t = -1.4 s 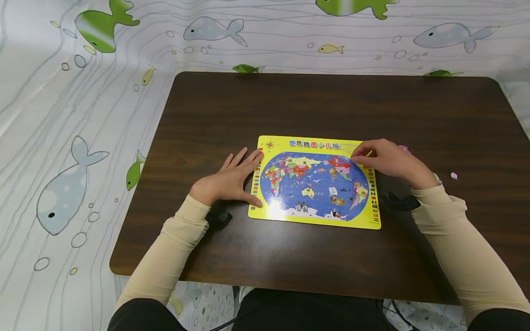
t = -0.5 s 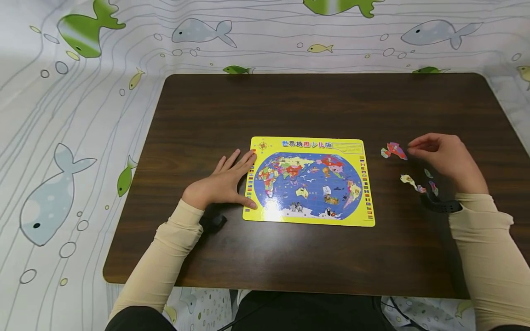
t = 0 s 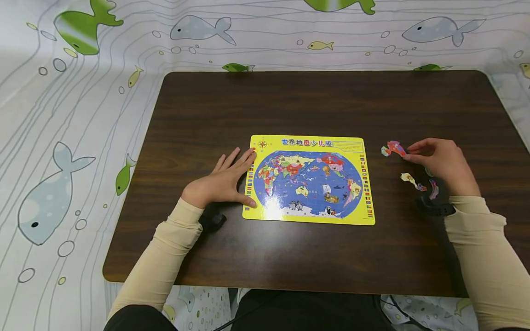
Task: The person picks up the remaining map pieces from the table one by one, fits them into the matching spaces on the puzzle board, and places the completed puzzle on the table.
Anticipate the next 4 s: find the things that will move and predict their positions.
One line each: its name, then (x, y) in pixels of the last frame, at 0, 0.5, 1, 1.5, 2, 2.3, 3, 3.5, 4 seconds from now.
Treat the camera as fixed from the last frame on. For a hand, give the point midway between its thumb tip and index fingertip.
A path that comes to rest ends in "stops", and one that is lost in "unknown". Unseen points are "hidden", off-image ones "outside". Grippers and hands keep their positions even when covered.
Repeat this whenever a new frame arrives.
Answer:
large red and purple map piece: (397, 148) (397, 147) (395, 150) (394, 149) (394, 148) (393, 145) (390, 144) (382, 143) (353, 154)
right hand: (407, 153) (405, 154) (408, 152) (408, 152) (403, 152) (402, 151) (400, 146) (393, 143) (362, 153)

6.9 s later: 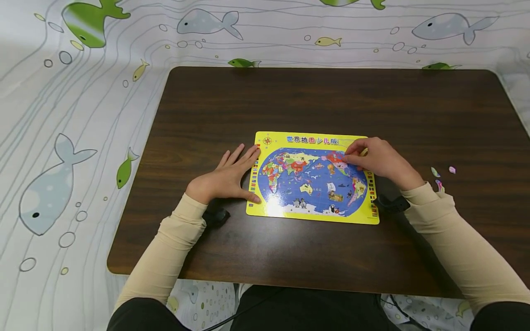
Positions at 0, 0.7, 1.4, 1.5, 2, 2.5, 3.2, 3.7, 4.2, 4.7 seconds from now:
right hand: (342, 160) (344, 176) (343, 178) (343, 178) (339, 174) (392, 144) (437, 146) (428, 160) (430, 163) (432, 163)

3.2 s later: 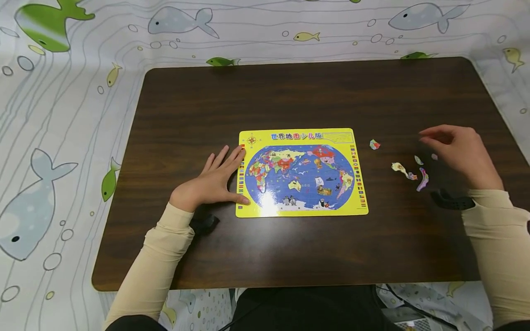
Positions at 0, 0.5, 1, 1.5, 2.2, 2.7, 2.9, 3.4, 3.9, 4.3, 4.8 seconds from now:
small pale green map piece: (418, 160) (418, 160) (419, 160) (417, 158) (416, 157) (413, 157) (409, 155) (376, 156) (352, 163) (338, 167) (333, 167)
right hand: (419, 136) (411, 149) (413, 152) (415, 153) (420, 157) (416, 157) (411, 156) (381, 159) (354, 165) (340, 168) (335, 169)

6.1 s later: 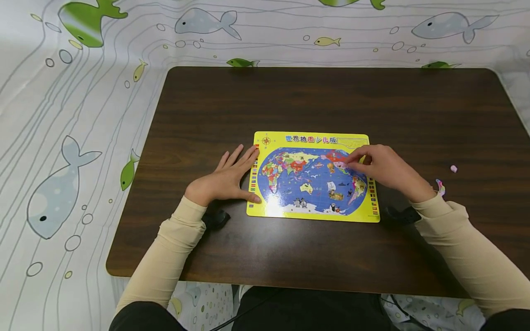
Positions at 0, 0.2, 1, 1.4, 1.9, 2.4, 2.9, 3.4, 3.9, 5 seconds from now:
small red, teal and yellow map piece: hidden hidden (390, 152) (388, 153) (384, 153) (386, 153) (383, 152) (382, 151) (380, 150) (377, 147)
right hand: (345, 166) (367, 152) (391, 148) (389, 149) (384, 154) (388, 155) (385, 151) (385, 146) (381, 147) (379, 144)

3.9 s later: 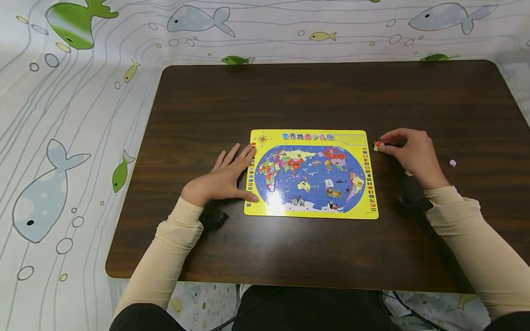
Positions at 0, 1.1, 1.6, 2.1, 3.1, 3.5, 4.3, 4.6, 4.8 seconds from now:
small red, teal and yellow map piece: (378, 146) (375, 143) (341, 151) (307, 161) (274, 172) (269, 172) stops
right hand: (379, 143) (377, 140) (342, 149) (307, 162) (270, 171) (266, 174) (263, 176) stops

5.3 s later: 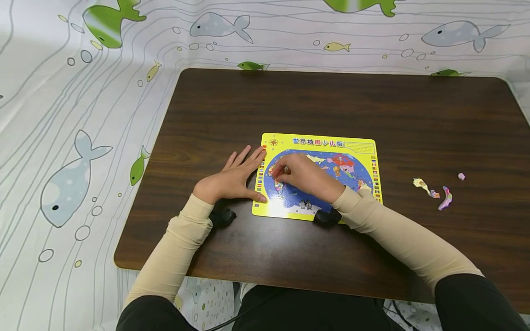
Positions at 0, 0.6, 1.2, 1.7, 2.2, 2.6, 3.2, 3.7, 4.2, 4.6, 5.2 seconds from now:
right hand: (269, 180) (329, 148) (394, 146) (422, 151) (424, 173) (424, 177) (425, 190) (416, 178) (412, 179) stops

